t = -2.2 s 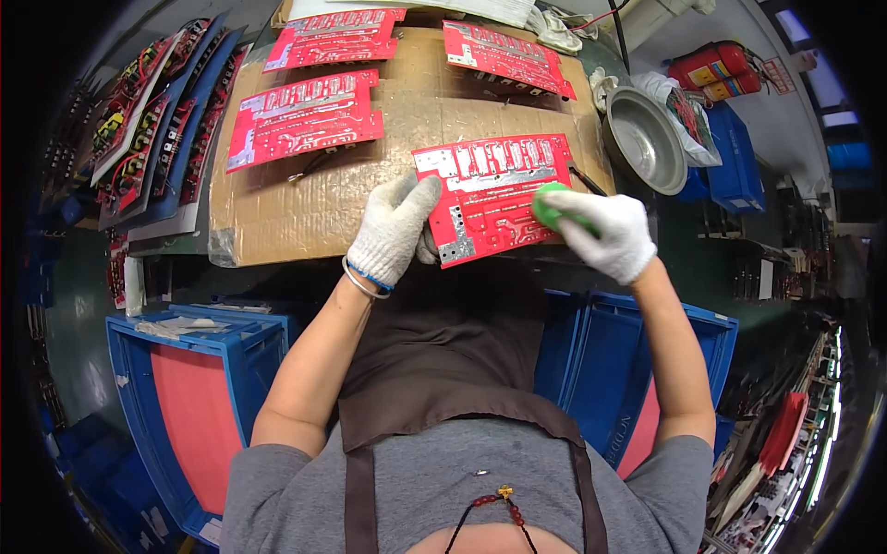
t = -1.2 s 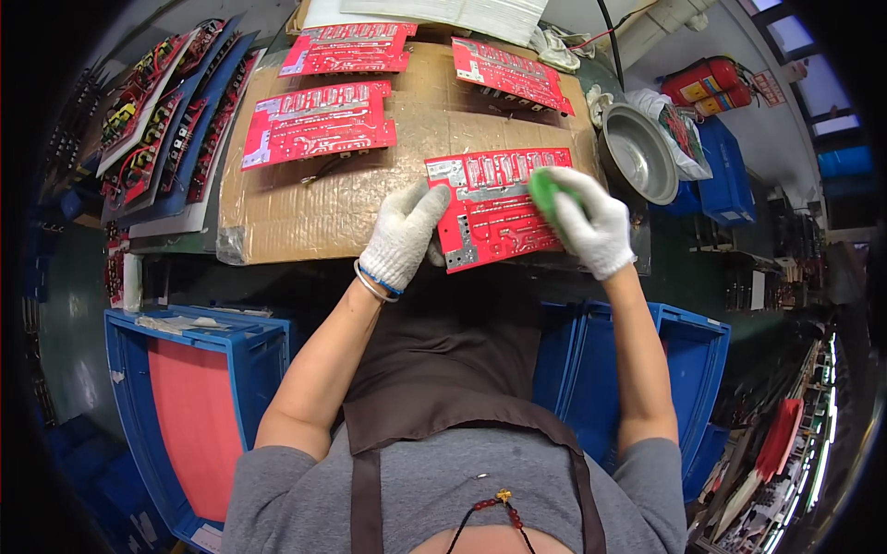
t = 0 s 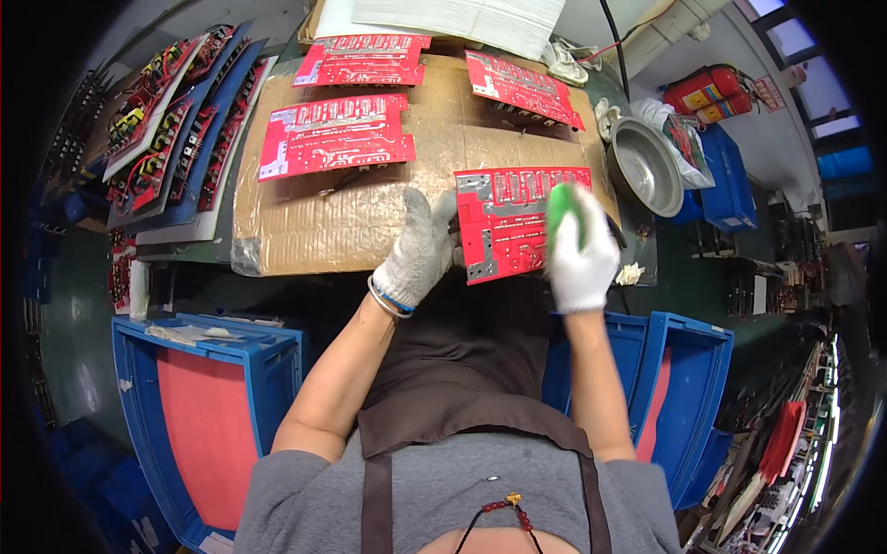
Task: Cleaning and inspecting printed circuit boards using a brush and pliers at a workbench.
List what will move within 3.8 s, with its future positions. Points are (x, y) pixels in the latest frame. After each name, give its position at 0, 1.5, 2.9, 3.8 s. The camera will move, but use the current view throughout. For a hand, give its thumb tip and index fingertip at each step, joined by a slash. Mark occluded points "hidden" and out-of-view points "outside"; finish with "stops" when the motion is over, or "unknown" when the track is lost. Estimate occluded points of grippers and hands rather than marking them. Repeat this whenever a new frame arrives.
green scrub brush: (561, 215) (595, 230) (533, 170) (630, 257)
red printed circuit board: (523, 222) (534, 218) (533, 222) (548, 223)
left hand: (404, 184)/(479, 187) (466, 220)/(473, 194) (464, 242)/(461, 196) (463, 236)/(462, 192)
right hand: (550, 215)/(553, 187) (587, 228)/(594, 205) (541, 187)/(543, 163) (640, 247)/(648, 228)

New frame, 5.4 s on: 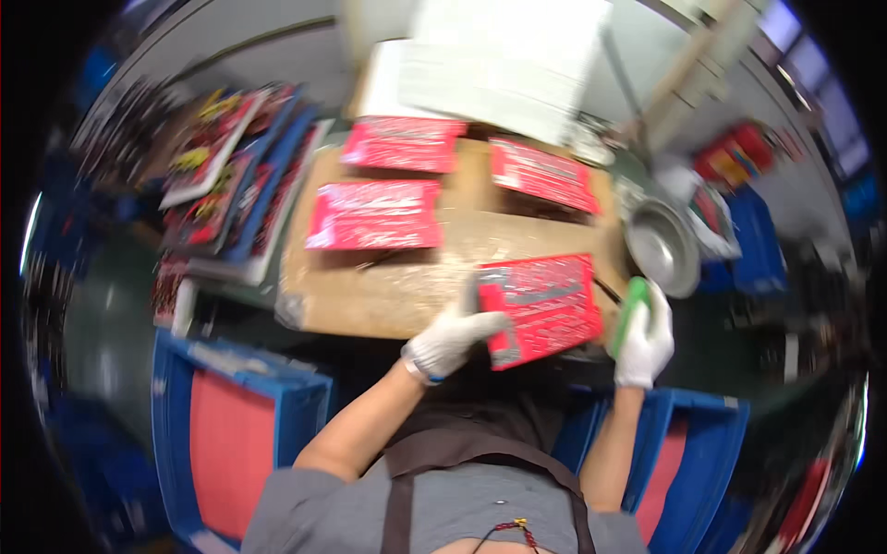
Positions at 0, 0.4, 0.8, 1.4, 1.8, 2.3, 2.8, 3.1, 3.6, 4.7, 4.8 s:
green scrub brush: (631, 313) (636, 308) (632, 288) (566, 267) (589, 283) (628, 281) (659, 260) (644, 251) (570, 262) (520, 243) (476, 249)
red printed circuit board: (541, 307) (553, 292) (240, 356) (195, 397) (222, 381) (221, 399) stops
red printed circuit board: (543, 175) (543, 175) (543, 175) (543, 175) (543, 175) (543, 175) (565, 180) (545, 241) (529, 268) (533, 270) (548, 264)
left hand: (502, 314)/(499, 280) (540, 303)/(528, 256) (187, 392)/(185, 310) (208, 447)/(214, 427) (219, 428)/(233, 421) (300, 338)/(302, 322) (516, 165)/(520, 169) (495, 242)/(498, 234) (482, 282)/(490, 265) (502, 303)/(504, 267) (499, 304)/(498, 270)
right hand: (638, 305)/(645, 285) (657, 299)/(668, 276) (648, 280)/(660, 251) (580, 257)/(583, 226) (599, 275)/(603, 243) (640, 279)/(652, 255) (660, 244)/(662, 227) (651, 243)/(650, 226) (586, 259)/(587, 237) (511, 240)/(505, 219) (490, 251)/(483, 230)

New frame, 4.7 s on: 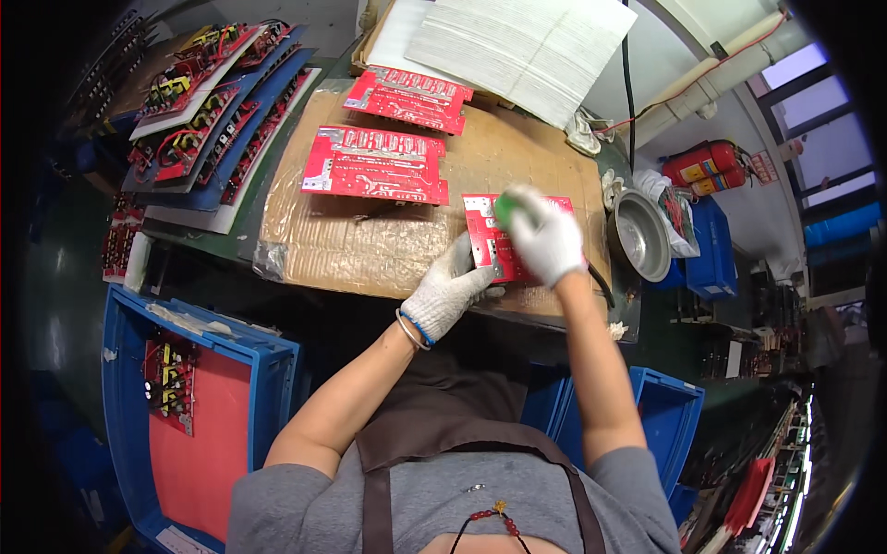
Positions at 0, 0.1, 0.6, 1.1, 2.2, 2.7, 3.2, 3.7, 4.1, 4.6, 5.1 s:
green scrub brush: (507, 212) (463, 213) (511, 201) (468, 210) (495, 214) (507, 219) (528, 184) (510, 218) (524, 204) (514, 200) (517, 204)
red printed circuit board: (518, 240) (533, 235) (522, 242) (539, 234) (533, 238) stops
left hand: (488, 270)/(487, 235) (483, 271)/(480, 238) (491, 269)/(492, 242) (485, 268)/(483, 232) (481, 250)/(487, 235) (486, 257)/(491, 234) stops
right hand: (499, 207)/(494, 187) (478, 217)/(471, 195) (507, 199)/(503, 184) (494, 208)/(487, 193) (500, 216)/(500, 200) (507, 221)/(504, 207) (525, 184)/(522, 170) (510, 223)/(515, 213) (519, 227)/(518, 218) (514, 213)/(515, 205) (511, 219)/(510, 202)

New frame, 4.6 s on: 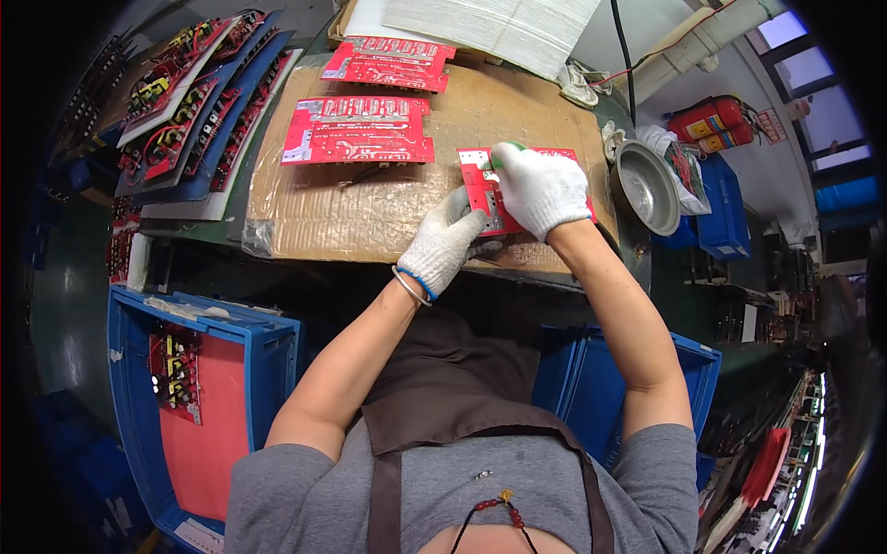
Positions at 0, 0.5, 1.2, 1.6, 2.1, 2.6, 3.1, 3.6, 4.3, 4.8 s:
green scrub brush: (504, 154) (507, 158) (513, 173) (506, 180) (505, 166) (523, 203) (495, 225) (581, 213) (510, 234) (590, 233)
left hand: (481, 216)/(487, 195) (480, 214)/(489, 195) (479, 217)/(485, 198) (479, 216)/(486, 199) (477, 218)/(482, 199) (461, 201)/(482, 198) (476, 225)/(482, 207) (475, 224)/(478, 208) (457, 170)/(461, 166) (456, 170)/(453, 166)
right hand: (505, 168)/(506, 159) (502, 174)/(501, 156) (514, 174)/(509, 165) (507, 182)/(502, 170) (504, 169)/(505, 144) (541, 208)/(545, 193) (517, 219)/(524, 195) (581, 207)/(589, 192) (514, 246)/(525, 222) (583, 230)/(590, 215)

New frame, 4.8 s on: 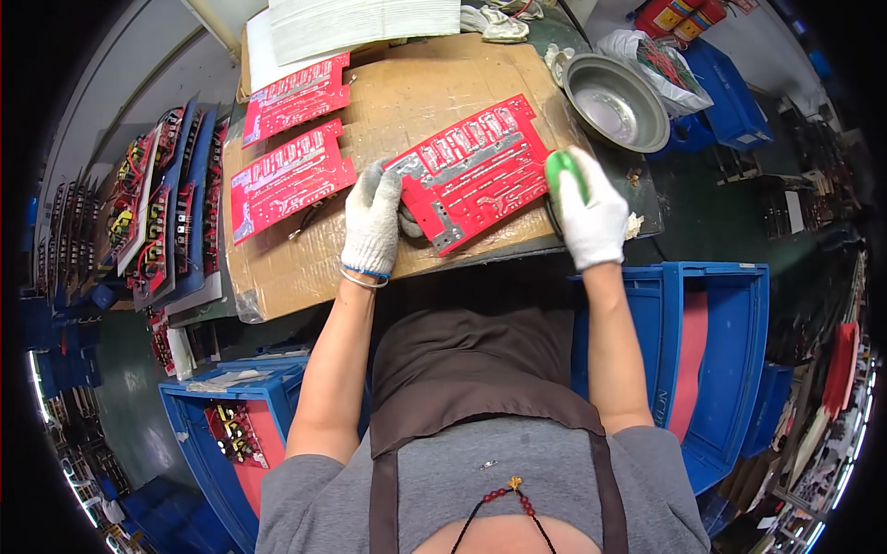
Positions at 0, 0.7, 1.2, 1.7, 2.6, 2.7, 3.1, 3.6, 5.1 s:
green scrub brush: (561, 180) (453, 249) (495, 246) (512, 230) (518, 231) (464, 268) (491, 240) (491, 240) (626, 115)
left hand: (389, 173)/(394, 166) (416, 193)/(417, 185) (419, 189)/(421, 183) (421, 190)/(425, 184) (426, 197)/(431, 191) (427, 195)/(432, 187) (426, 193)/(430, 184) (426, 194)/(430, 185) (414, 198)/(414, 189)
right hand: (550, 180)/(555, 159) (461, 267)/(453, 234) (481, 268)/(474, 236) (498, 256)/(496, 226) (510, 256)/(506, 224) (473, 282)/(462, 256) (493, 259)/(488, 230) (485, 264)/(476, 236) (628, 88)/(630, 82)

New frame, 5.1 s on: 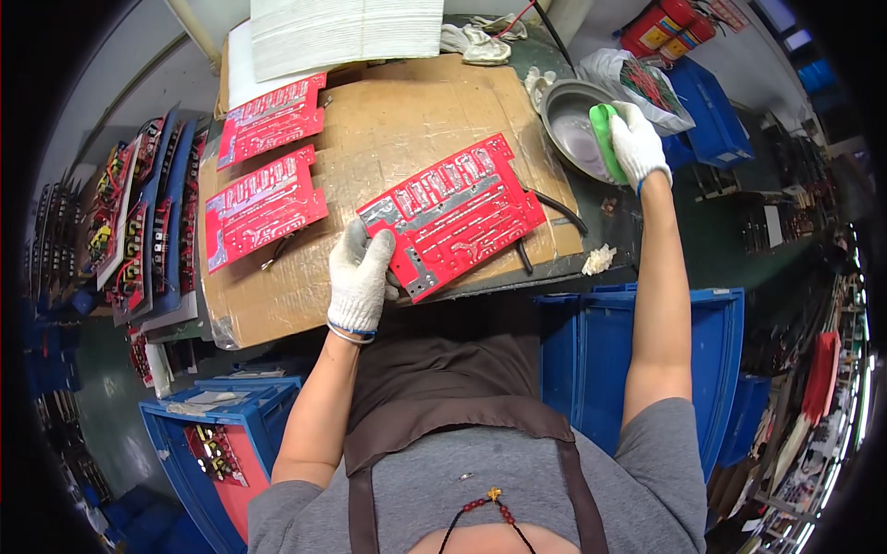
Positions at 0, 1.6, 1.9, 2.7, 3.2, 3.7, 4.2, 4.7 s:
green scrub brush: (604, 140) (507, 189) (521, 163) (501, 191) (494, 194) (491, 200) (494, 195) (510, 187)
left hand: (383, 230)/(384, 219) (396, 247)/(391, 223) stops
right hand: (607, 114)/(610, 105) (466, 230)/(461, 205) (516, 174)/(512, 150) (502, 234)/(472, 217) (501, 238)/(469, 221) (504, 237)/(470, 219) (503, 238)/(469, 218) (519, 228)/(489, 204)

